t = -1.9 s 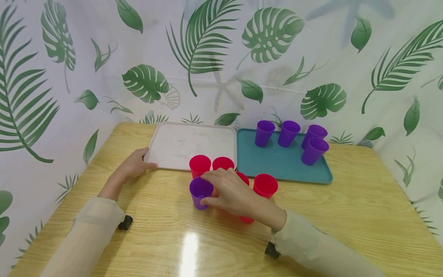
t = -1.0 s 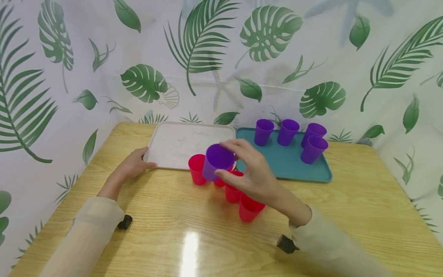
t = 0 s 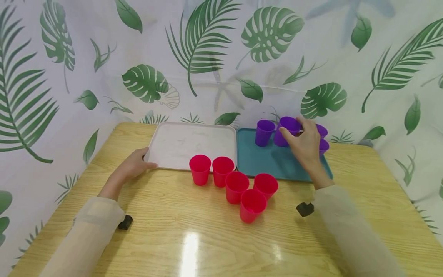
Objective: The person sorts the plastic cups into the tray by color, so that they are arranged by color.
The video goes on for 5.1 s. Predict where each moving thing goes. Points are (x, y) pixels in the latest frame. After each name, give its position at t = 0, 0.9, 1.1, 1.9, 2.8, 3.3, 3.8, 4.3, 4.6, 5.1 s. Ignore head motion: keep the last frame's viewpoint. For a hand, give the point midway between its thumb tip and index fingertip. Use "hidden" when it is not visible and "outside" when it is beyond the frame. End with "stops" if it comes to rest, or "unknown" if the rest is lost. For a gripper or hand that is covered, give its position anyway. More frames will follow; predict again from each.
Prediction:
purple plastic cup: (286, 131) (279, 144) stops
right hand: (289, 126) (294, 130) (312, 128) (326, 159) (323, 168) stops

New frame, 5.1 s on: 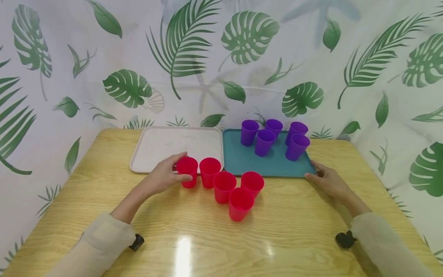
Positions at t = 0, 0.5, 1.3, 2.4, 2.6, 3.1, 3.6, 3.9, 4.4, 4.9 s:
red plastic cup: (188, 172) (188, 171) (166, 148) (153, 135) (154, 135) (156, 136) (153, 133) stops
left hand: (199, 162) (199, 163) (177, 137) (167, 126) (168, 126) (169, 129) (165, 118) (183, 124) (211, 154) (220, 160)

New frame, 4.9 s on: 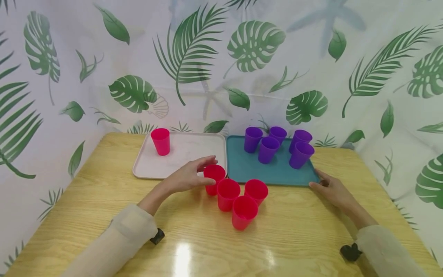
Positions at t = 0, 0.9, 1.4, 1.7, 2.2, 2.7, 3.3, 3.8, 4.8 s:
red plastic cup: (214, 179) (214, 180) (214, 181) (205, 167) (188, 133) (187, 134) (190, 137) stops
left hand: (223, 167) (225, 169) (224, 171) (215, 158) (198, 125) (197, 126) (199, 129) (199, 130) (225, 151)

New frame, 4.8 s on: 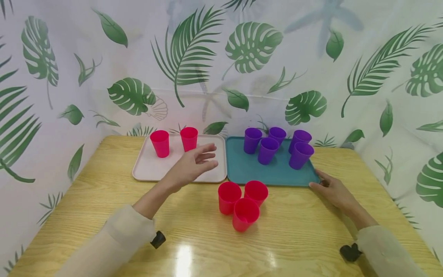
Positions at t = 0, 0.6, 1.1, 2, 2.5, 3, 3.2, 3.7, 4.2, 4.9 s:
red plastic cup: (228, 198) (228, 198) (228, 198) (225, 194) (202, 169) (170, 156) (161, 155) (147, 155) stops
left hand: (224, 153) (234, 179) (236, 185) (234, 182) (211, 159) (180, 146) (171, 145) (159, 145) (160, 147) (155, 134)

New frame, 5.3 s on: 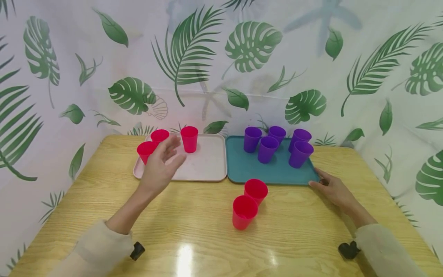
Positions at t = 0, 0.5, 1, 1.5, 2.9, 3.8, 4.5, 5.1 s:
red plastic cup: (244, 212) (244, 212) (244, 212) (244, 212) (221, 191) (180, 151) stops
left hand: (191, 144) (224, 174) (243, 190) (250, 197) (230, 181) (192, 143) (191, 144) (188, 144)

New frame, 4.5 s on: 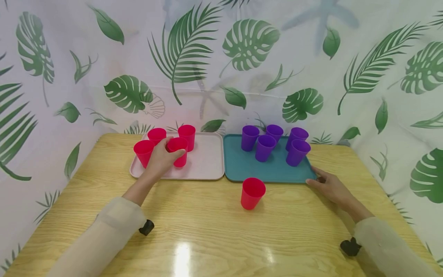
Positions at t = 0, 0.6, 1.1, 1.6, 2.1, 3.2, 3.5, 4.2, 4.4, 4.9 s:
red plastic cup: (252, 193) (252, 193) (252, 193) (252, 193) (252, 193) (252, 193) (253, 194) (252, 194) (250, 191) (236, 176)
left hand: (188, 143) (186, 143) (185, 139) (190, 134) (227, 150) (259, 183) (259, 184) (258, 182) (255, 179) (242, 166)

